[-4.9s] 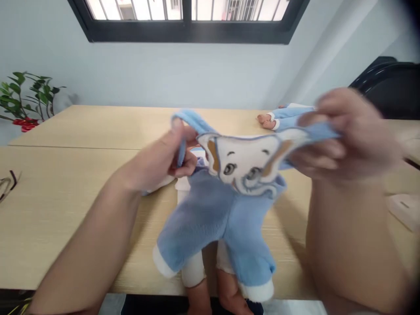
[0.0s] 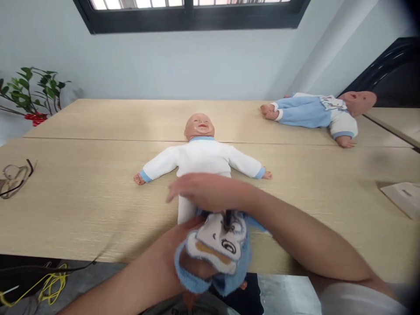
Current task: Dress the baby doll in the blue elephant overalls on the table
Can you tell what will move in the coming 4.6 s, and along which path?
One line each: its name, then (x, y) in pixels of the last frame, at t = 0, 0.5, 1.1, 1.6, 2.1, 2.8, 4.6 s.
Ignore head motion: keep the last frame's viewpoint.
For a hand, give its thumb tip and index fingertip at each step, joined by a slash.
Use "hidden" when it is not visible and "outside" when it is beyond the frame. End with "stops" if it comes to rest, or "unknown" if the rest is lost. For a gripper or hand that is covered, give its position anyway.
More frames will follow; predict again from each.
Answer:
blue elephant overalls: hidden hidden (193, 245) (183, 236) (178, 224) (171, 210) (187, 217)
baby doll in white top: (204, 171) (208, 173) (212, 172) (218, 169) stops
right hand: (187, 191)/(174, 200) (185, 200)/(172, 188) (195, 197)/(186, 203) (196, 186)/(186, 184) (192, 192)/(186, 193) (187, 188)/(180, 182) (179, 197)/(173, 188)

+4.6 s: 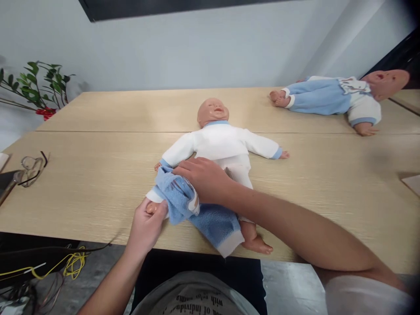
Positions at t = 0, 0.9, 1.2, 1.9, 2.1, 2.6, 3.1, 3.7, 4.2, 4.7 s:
blue elephant overalls: (192, 207) (206, 192) (211, 171) (215, 174) (217, 175) (218, 178) (226, 191) (225, 188) (222, 181) (224, 187)
right hand: (183, 187)/(177, 178) (199, 172)/(197, 175) (214, 139)/(207, 137) unknown

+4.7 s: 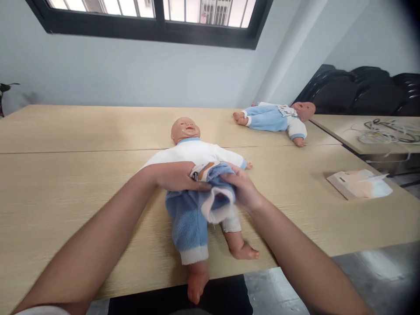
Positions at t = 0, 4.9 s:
blue elephant overalls: (198, 203) (222, 182)
baby doll in white top: (194, 178) (203, 163)
left hand: (211, 187)/(203, 188) (219, 192)/(228, 181)
right hand: (217, 173)/(211, 169) (235, 152)/(213, 165)

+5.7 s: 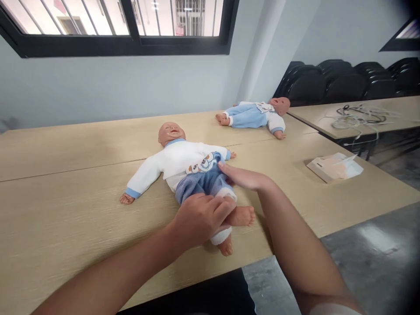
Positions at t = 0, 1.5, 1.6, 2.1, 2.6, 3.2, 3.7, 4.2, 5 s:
blue elephant overalls: (205, 184) (195, 189) (195, 191) (194, 187) (192, 180) (196, 181) (194, 175) (188, 184) (163, 192)
baby doll in white top: (190, 171) (185, 171) (185, 172) (184, 171) (181, 168) (183, 169) (184, 167) (182, 172) (164, 179)
left hand: (236, 220)/(230, 208) (174, 188)/(173, 188) (176, 199)/(177, 192) (174, 204)/(177, 199) (176, 194)/(183, 188) (177, 190)/(176, 189) (170, 172)/(168, 170) (177, 202)/(171, 188) (189, 264)/(166, 224)
right hand: (215, 161)/(210, 165) (226, 197)/(218, 181) (234, 233)/(224, 228) (212, 250)/(216, 233) (238, 207)/(233, 216) (257, 182)/(250, 202) (260, 241)/(251, 249) (156, 286)/(173, 270) (183, 197)/(181, 193)

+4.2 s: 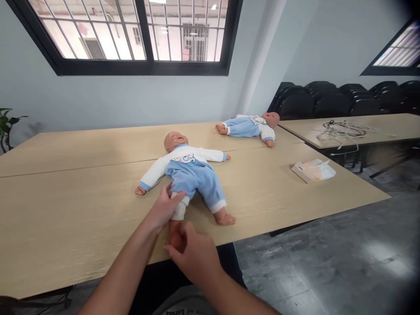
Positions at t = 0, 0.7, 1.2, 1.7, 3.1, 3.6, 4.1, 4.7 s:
blue elephant overalls: (192, 177) (173, 181) (167, 190) hidden (188, 184) (196, 183) (197, 179) (199, 189)
baby doll in white top: (188, 167) (175, 170) (173, 178) (175, 178) (186, 174) (194, 177) (194, 174) (194, 178)
left hand: (184, 189)/(179, 181) (193, 231)/(177, 202) (141, 235)/(136, 213) (143, 234)/(141, 214) (221, 247)/(218, 225) (171, 174)/(171, 171) (169, 170)/(167, 171) (177, 179)/(171, 179)
right hand: (167, 248)/(179, 239) (188, 185)/(187, 184) (201, 168)/(202, 170) unknown

